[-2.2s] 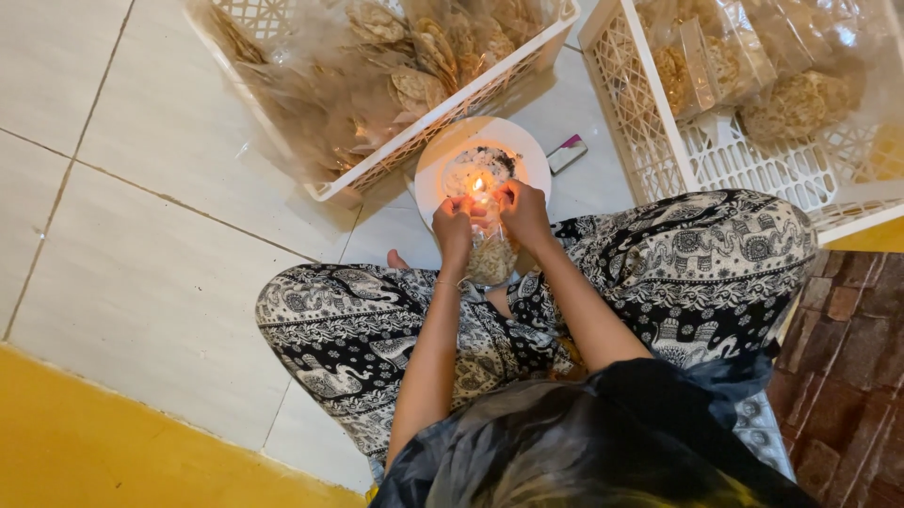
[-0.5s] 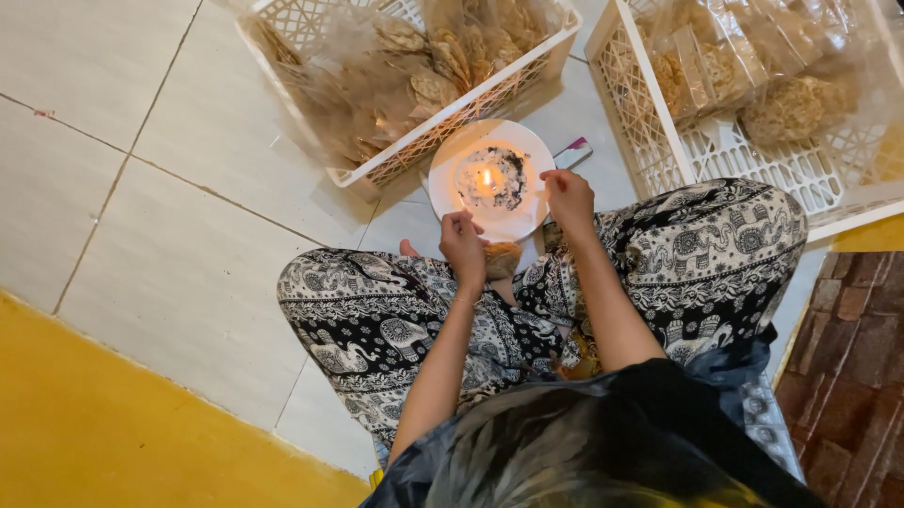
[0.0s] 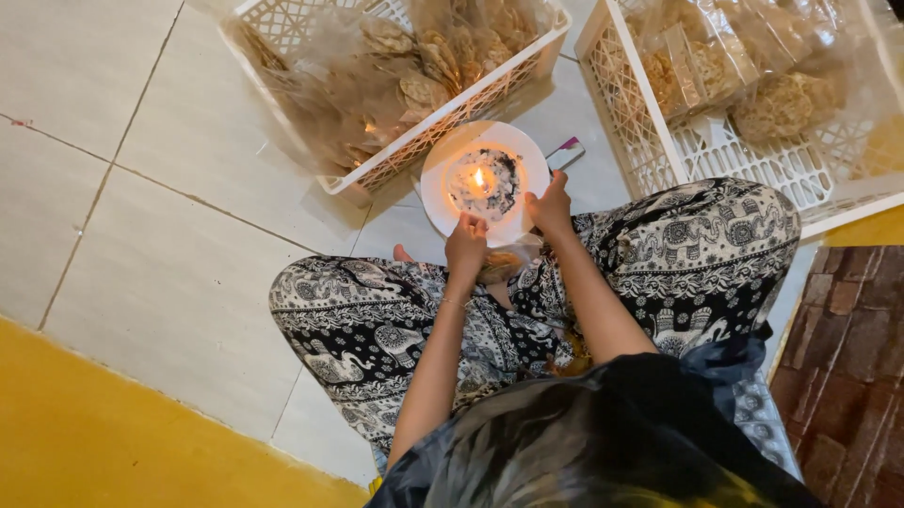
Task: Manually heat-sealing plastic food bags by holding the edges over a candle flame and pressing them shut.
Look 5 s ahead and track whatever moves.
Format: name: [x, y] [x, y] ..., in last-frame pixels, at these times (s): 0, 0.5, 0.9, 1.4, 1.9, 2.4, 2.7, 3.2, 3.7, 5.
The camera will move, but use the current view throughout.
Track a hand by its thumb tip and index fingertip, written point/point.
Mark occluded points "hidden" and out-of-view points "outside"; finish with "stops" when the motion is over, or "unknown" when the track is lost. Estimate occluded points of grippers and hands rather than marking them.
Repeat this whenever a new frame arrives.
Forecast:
left hand: [482, 220]/[484, 227] [485, 222]/[488, 225] [480, 220]/[483, 224] [467, 208]/[472, 212] [470, 201]/[475, 202] stops
right hand: [527, 191]/[554, 172] [530, 202]/[554, 173] [527, 201]/[554, 171] [501, 210]/[502, 215] [504, 208]/[503, 214] stops

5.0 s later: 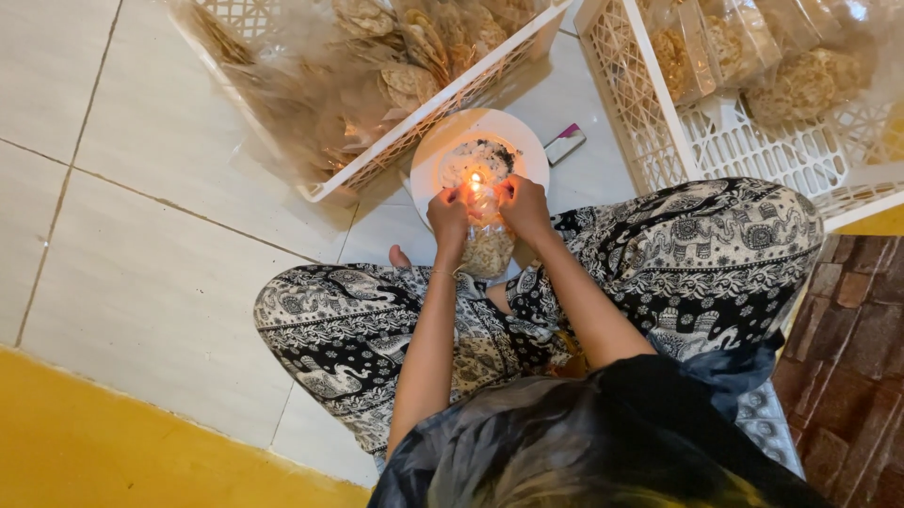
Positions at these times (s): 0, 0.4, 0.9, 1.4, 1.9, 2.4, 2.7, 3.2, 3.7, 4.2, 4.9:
clear plastic bag of crackers: [486, 248] [486, 248] [489, 249] [495, 255] [500, 257] [505, 251] [506, 251] [509, 249] [510, 250] [508, 249] [490, 257]
left hand: [465, 187]/[470, 193] [467, 187]/[472, 193] [472, 191]/[476, 195] [475, 203]/[482, 209] [479, 211]/[484, 213] [482, 213]/[488, 213] [482, 214]/[491, 215] [485, 214]/[495, 217] [483, 217]/[492, 217] [483, 214]/[490, 215] [427, 211]/[408, 206]
right hand: [504, 191]/[501, 198] [505, 191]/[503, 200] [506, 192]/[505, 202] [508, 203]/[506, 211] [497, 209]/[499, 208] [489, 216]/[492, 210] [487, 215]/[491, 204] [485, 212]/[486, 205] [486, 212]/[486, 202] [484, 208]/[487, 209] [496, 226]/[494, 233]

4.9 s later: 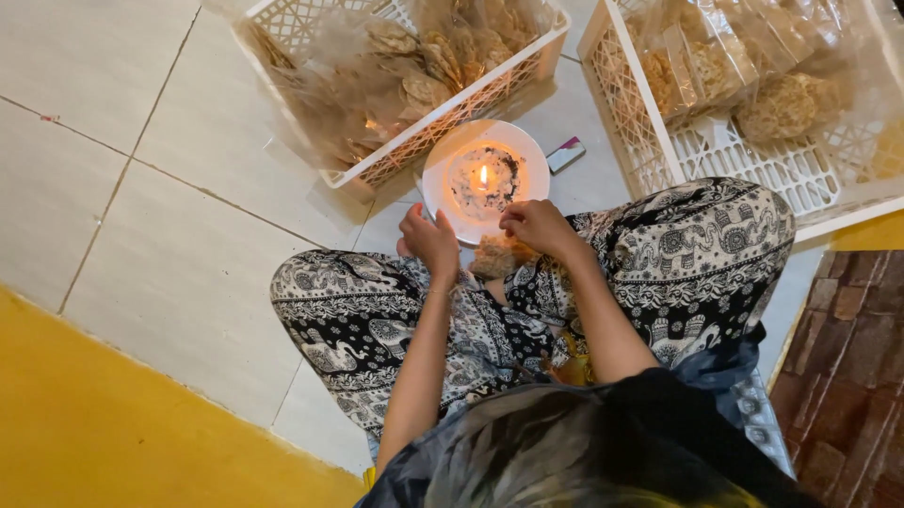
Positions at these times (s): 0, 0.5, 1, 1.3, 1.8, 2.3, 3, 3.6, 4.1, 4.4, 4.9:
right hand: [506, 225]/[504, 231] [506, 227]/[506, 235] [504, 228]/[505, 236] [503, 228]/[505, 232] [504, 227]/[503, 230] [524, 207]/[527, 214] [520, 210]/[525, 216] stops

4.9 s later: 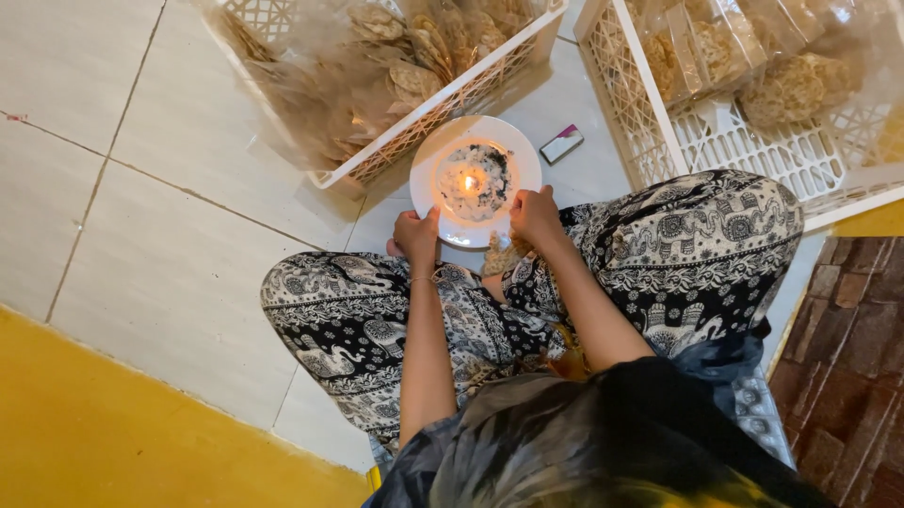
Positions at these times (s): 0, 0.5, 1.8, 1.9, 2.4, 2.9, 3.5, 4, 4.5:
clear plastic bag of crackers: [504, 254] [505, 252] [804, 107] [797, 112] [778, 95] [789, 86] [757, 82] [765, 103] [765, 103]
left hand: [436, 208]/[425, 215] [447, 208]/[442, 210] [460, 214]/[446, 206] [457, 218]/[423, 202] [466, 229]/[437, 219] [464, 236]/[436, 221] [451, 217]/[418, 206] [440, 183]/[414, 161] [445, 186]/[425, 163]
right hand: [513, 210]/[517, 216] [515, 218]/[520, 226] [850, 76]/[823, 95] [840, 81]/[818, 102] [801, 81]/[788, 86] [838, 49]/[823, 54] [788, 58]/[826, 18] [606, 86]/[612, 63] [534, 178]/[548, 161]

